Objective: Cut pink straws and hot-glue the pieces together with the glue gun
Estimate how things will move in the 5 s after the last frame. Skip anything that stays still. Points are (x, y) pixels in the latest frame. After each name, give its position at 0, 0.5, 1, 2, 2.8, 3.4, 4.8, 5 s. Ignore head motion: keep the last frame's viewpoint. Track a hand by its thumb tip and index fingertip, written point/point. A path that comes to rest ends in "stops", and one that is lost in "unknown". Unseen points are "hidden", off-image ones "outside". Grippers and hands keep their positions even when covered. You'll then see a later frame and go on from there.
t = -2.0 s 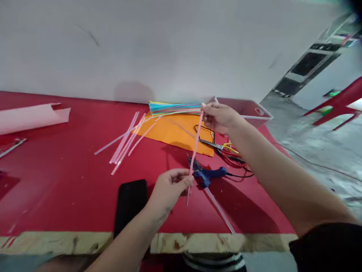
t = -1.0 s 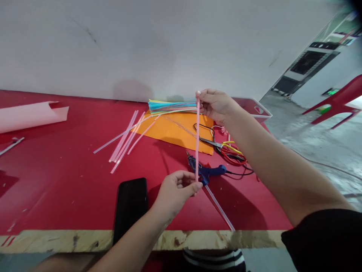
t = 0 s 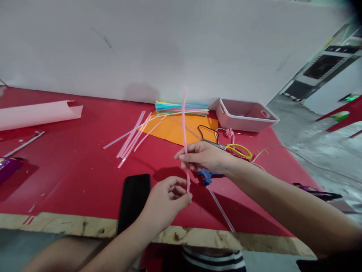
long pink straw strip: (185, 142) (182, 173) (178, 187) (151, 231) (175, 195) stops
blue hot glue gun: (205, 178) (205, 178) (205, 178) (205, 178) (207, 174) (225, 190) stops
left hand: (194, 196)/(189, 187) (186, 168)/(180, 159) (187, 175)/(182, 166) (178, 174)/(183, 175) (184, 170)/(181, 174) (186, 174)/(183, 179) (190, 178)/(188, 180) (190, 178)/(188, 179)
right hand: (176, 159)/(176, 158) (177, 161)/(180, 164) (184, 155)/(188, 150) (192, 174)/(188, 170) (217, 178)/(207, 169) (214, 189)/(209, 181) stops

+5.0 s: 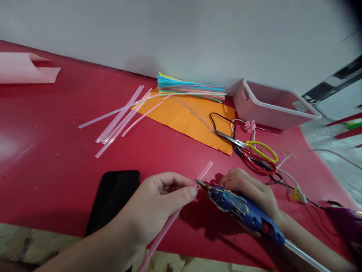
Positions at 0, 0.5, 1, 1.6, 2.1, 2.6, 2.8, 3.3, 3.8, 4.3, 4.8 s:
long pink straw strip: (171, 219) (174, 217) (177, 216) (176, 217) (176, 216) (175, 217) (175, 217) (176, 217) (177, 218) (179, 220) (179, 222)
left hand: (198, 188)/(196, 190) (201, 190)/(199, 187) (201, 190)/(200, 188) (204, 189)/(199, 183) (203, 189)/(198, 182) (202, 190)/(199, 182) (203, 191)/(200, 182) (203, 191)/(202, 182) (202, 193)/(200, 181) (203, 198)/(202, 182) (203, 197)/(203, 181)
right hand: (231, 208)/(223, 195) (229, 203)/(223, 194) (233, 201)/(227, 192) (234, 205)/(224, 194) (233, 204)/(225, 193) (233, 203)/(226, 192) (233, 204)/(227, 193) (233, 203)/(226, 192) (234, 202)/(227, 191) (233, 200)/(227, 192) (233, 199)/(228, 192)

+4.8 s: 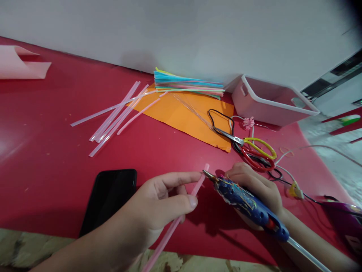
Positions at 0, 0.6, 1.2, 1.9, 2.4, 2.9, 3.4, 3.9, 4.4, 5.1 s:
long pink straw strip: (176, 221) (177, 222) (180, 218) (176, 221) (174, 222) (174, 221) (174, 219) (174, 219) (173, 219) (170, 212)
blue hot glue gun: (247, 204) (249, 203) (255, 206) (244, 210) (244, 207) (244, 205) (246, 201) (245, 199) (246, 195) (254, 180)
left hand: (200, 195)/(201, 179) (200, 197)/(202, 179) (201, 191)/(196, 190) (199, 189)/(196, 187) (199, 190)/(196, 187) (199, 187)/(196, 183) (198, 186)/(195, 183) (198, 186)/(195, 182) (197, 187)/(195, 183) (198, 170)/(194, 165)
right hand: (231, 197)/(226, 189) (230, 194)/(226, 187) (234, 194)/(231, 189) (231, 198)/(224, 193) (230, 196)/(225, 191) (232, 198)/(226, 189) (231, 199)/(228, 188) (230, 197)/(227, 187) (231, 192)/(226, 184) (237, 182)/(239, 179)

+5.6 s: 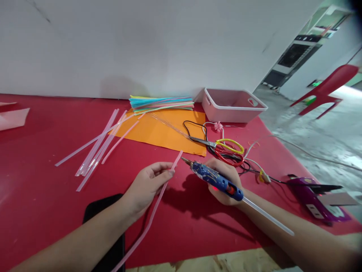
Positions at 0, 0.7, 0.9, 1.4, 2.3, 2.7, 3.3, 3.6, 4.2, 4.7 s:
long pink straw strip: (156, 208) (159, 201) (164, 201) (157, 202) (152, 206) stops
blue hot glue gun: (215, 179) (211, 190) stops
left hand: (177, 171)/(174, 168) (176, 174)/(173, 172) (177, 176)/(176, 177) (177, 176)/(173, 180) (175, 175)/(173, 179) (175, 177)/(174, 179) (176, 177)/(176, 176) stops
right hand: (208, 182)/(205, 177) (203, 194)/(199, 184) (203, 193)/(200, 183) (203, 195)/(200, 184) (203, 192)/(201, 184) (203, 193)/(199, 183) (204, 192)/(200, 183) (203, 191)/(201, 182) (202, 191)/(200, 182) (204, 188)/(201, 181)

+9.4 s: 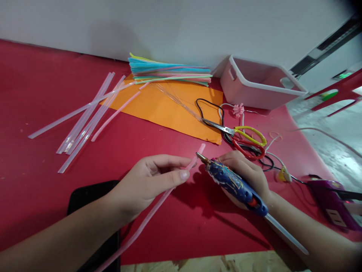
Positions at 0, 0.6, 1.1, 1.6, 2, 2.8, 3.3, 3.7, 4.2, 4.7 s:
blue hot glue gun: (234, 184) (235, 184) (235, 183) (236, 182) (236, 181) (236, 193) (233, 191) (233, 192) (236, 194) (232, 193)
right hand: (219, 179)/(217, 172) (220, 178)/(217, 172) (220, 177)/(218, 172) (221, 178)/(218, 171) (222, 176)/(219, 171) (221, 186)/(217, 179) stops

